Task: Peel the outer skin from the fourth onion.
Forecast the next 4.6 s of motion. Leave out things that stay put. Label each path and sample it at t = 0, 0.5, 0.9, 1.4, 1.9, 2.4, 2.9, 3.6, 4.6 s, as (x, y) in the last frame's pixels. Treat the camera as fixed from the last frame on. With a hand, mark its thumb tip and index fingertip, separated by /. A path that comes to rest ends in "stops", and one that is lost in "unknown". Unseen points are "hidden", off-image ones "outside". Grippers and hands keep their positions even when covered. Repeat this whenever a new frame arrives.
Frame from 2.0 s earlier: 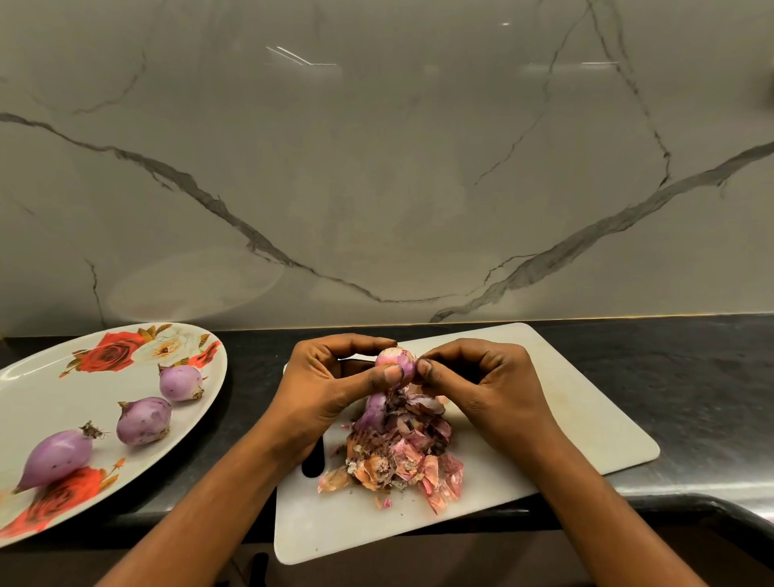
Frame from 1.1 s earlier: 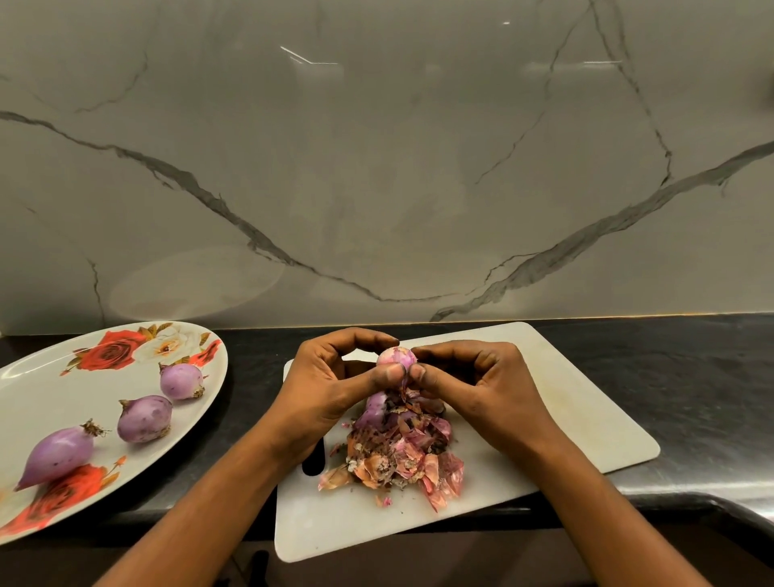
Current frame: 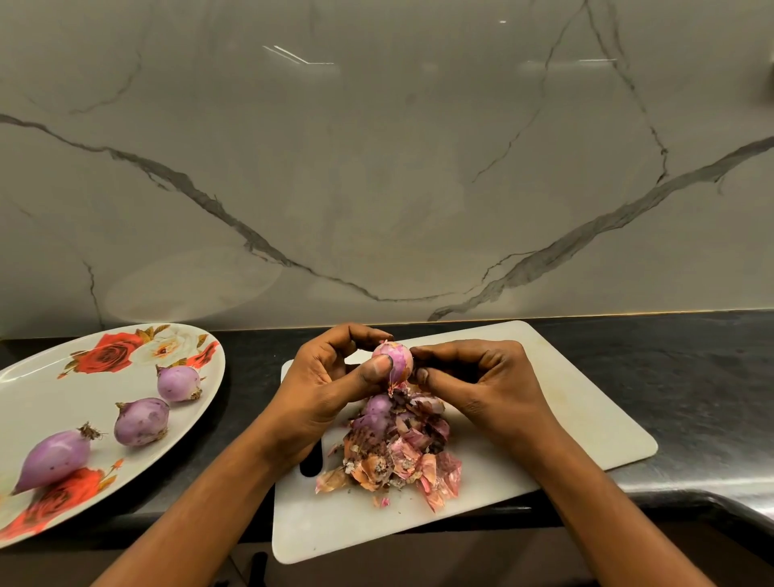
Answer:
left hand: (388, 362)/(390, 342) (389, 365)/(396, 333) (390, 375)/(387, 336) (390, 373)/(385, 336) (387, 373)/(382, 336) (386, 370)/(390, 334) (385, 372)/(395, 341) (372, 357)/(386, 327) (377, 358)/(390, 331)
right hand: (425, 374)/(416, 348) (411, 382)/(408, 334) (417, 376)/(412, 341) (423, 366)/(416, 346) (422, 373)/(420, 350) (421, 368)/(420, 333) (420, 370)/(415, 343) (437, 356)/(424, 357) (432, 360)/(423, 347)

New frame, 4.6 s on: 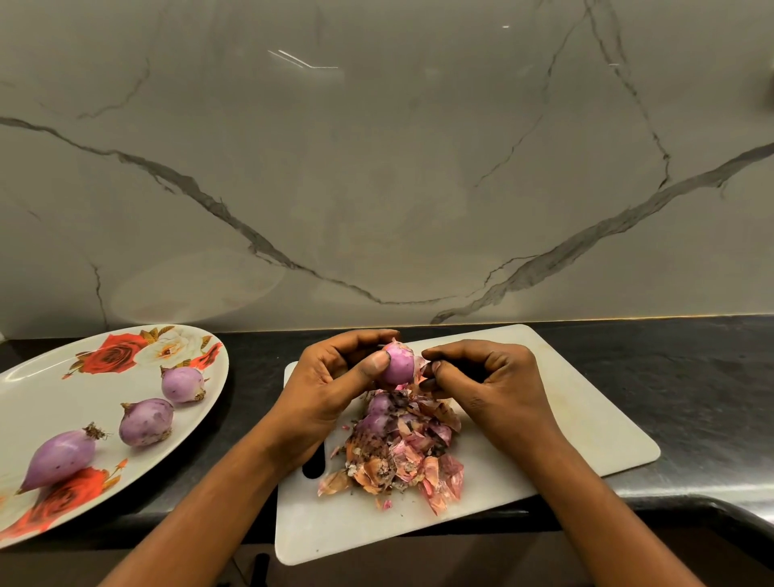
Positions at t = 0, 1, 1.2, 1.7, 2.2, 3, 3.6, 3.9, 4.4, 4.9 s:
small purple onion: (395, 363) (387, 355) (392, 358) (396, 363) (397, 362) (386, 347) (397, 359) (393, 355) (401, 364) (402, 364)
left hand: (380, 361)/(393, 334) (370, 347)/(386, 327) (370, 354)/(390, 330) (386, 373)/(397, 336) (391, 379)/(398, 334) (375, 356)/(380, 322) (383, 364)/(388, 332) (379, 357)/(386, 333) (383, 364)/(389, 347) (385, 367)/(392, 347)
right hand: (435, 363)/(426, 350) (432, 371)/(428, 363) (418, 380)/(416, 352) (430, 367)/(423, 353) (421, 374)/(418, 361) (427, 376)/(428, 375) (423, 374)/(422, 345) (438, 368)/(423, 357) (425, 375)/(417, 346) (423, 378)/(417, 351)

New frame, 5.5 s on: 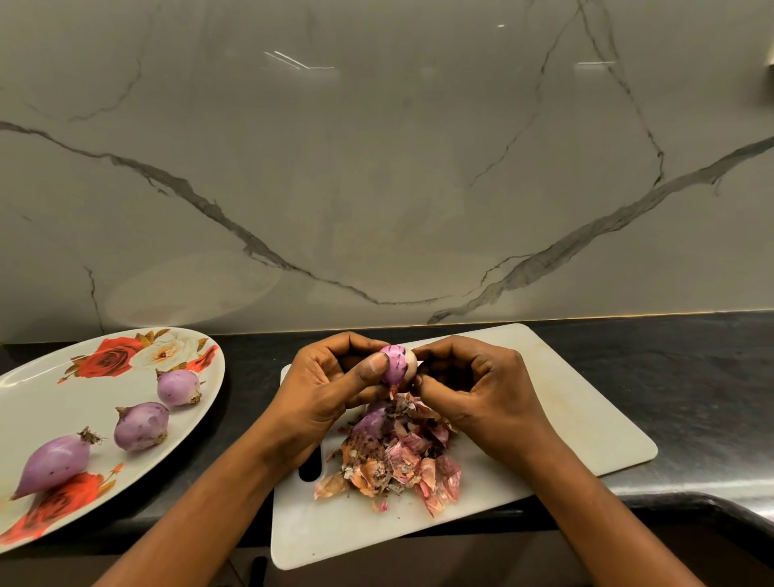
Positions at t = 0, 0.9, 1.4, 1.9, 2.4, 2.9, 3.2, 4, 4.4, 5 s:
left hand: (379, 366)/(385, 350) (378, 360)/(387, 341) (381, 363)/(390, 344) (377, 358)/(385, 341) (386, 378)/(384, 342) (372, 356)/(388, 339) (375, 359)/(387, 337) (370, 358)/(387, 333) (376, 362)/(386, 331) (387, 384)/(399, 345)
right hand: (418, 381)/(412, 353) (411, 382)/(408, 348) (412, 382)/(408, 351) (422, 373)/(416, 352) (419, 374)/(416, 367) (438, 360)/(441, 356) (437, 366)/(430, 341) (440, 356)/(433, 346) (420, 363)/(416, 341) (428, 356)/(416, 356)

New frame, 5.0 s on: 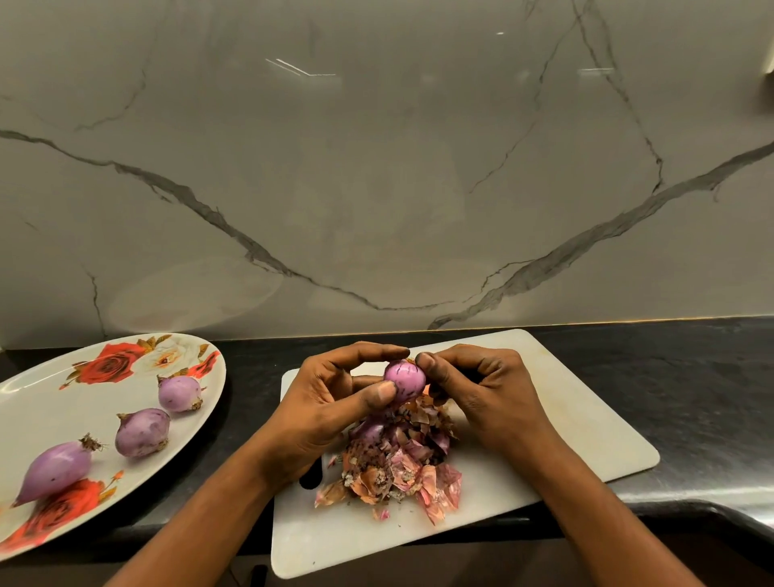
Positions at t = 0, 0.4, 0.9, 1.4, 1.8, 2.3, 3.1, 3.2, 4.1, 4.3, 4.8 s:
small purple onion: (404, 380) (400, 366) (391, 373) (381, 362) (388, 371) (391, 383) stops
left hand: (388, 390)/(400, 351) (375, 366)/(392, 338) (384, 365)/(388, 345) (365, 355)/(379, 338) (387, 367)/(386, 348) (394, 385)/(392, 368) (386, 366)/(401, 350) (383, 363)/(401, 352) (396, 379)/(392, 349) (387, 384)/(394, 352) (386, 386)/(391, 349)
right hand: (428, 362)/(417, 362) (404, 392)/(406, 352) (409, 388)/(406, 347) (427, 374)/(424, 355) (408, 387)/(409, 343) (412, 393)/(406, 363) (413, 387)/(410, 354) (422, 377)/(414, 355) (418, 373)/(413, 360) (421, 377)/(415, 367) (419, 379)/(412, 371)

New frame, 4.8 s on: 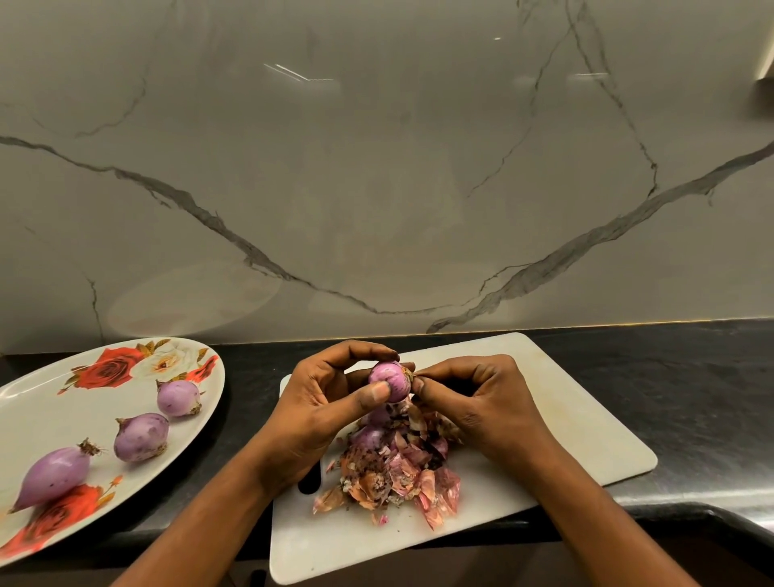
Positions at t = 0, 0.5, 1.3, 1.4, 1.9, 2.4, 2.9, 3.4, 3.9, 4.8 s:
small purple onion: (389, 381) (390, 382) (388, 369) (389, 372) (391, 378) (393, 379) (381, 364) (389, 367) (378, 364) (383, 365)
left hand: (385, 390)/(389, 353) (388, 387)/(392, 354) (376, 360)/(389, 339) (374, 371)/(390, 344) (375, 377)/(393, 350) (380, 366)/(398, 345) (359, 351)/(382, 335) (369, 363)/(380, 341) (372, 371)/(372, 329) (367, 361)/(372, 328)
right hand: (417, 383)/(411, 375) (417, 386)/(411, 373) (422, 380)/(416, 368) (416, 386)/(412, 367) (416, 385)/(412, 369) (421, 381)/(416, 372) (416, 385)/(417, 373) (417, 386)/(412, 366) (429, 372)/(427, 364) (433, 377)/(427, 360)

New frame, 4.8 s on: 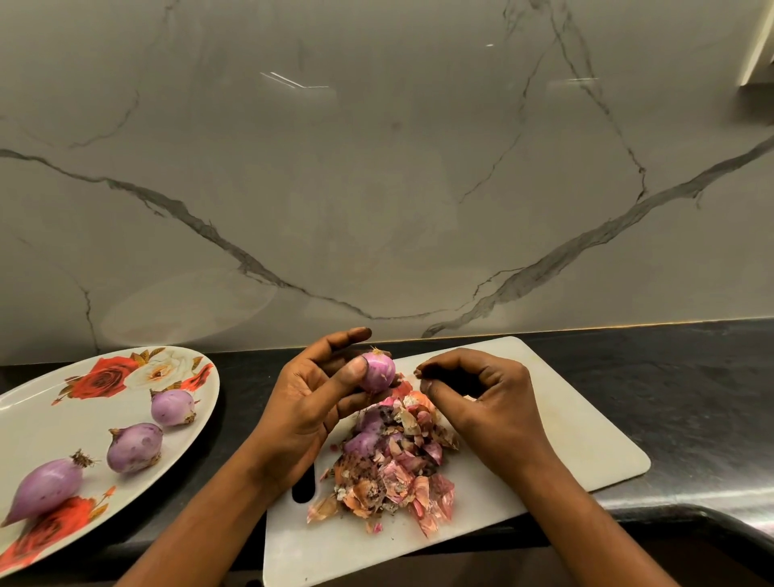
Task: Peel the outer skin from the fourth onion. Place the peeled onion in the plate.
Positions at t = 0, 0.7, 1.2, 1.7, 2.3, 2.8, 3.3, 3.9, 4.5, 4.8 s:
small purple onion: (376, 372) (381, 379) (385, 389) (387, 390) (387, 391) (373, 372) (381, 380) (373, 368) (218, 385) (68, 406)
left hand: (360, 368)/(365, 334) (365, 376)/(370, 336) (375, 385)/(377, 342) (375, 388)/(377, 342) (377, 387)/(379, 340) (359, 360)/(375, 346) (365, 370)/(385, 350) (356, 364)/(372, 341) (219, 387)/(217, 357) (89, 401)/(76, 376)
right hand: (426, 382)/(420, 366) (423, 375)/(417, 360) (416, 386)/(409, 373) (416, 389)/(409, 375) (415, 389)/(409, 377) (427, 381)/(416, 364) (418, 376)/(413, 365) (423, 380)/(413, 370) (414, 400)/(404, 383) (413, 405)/(404, 387)

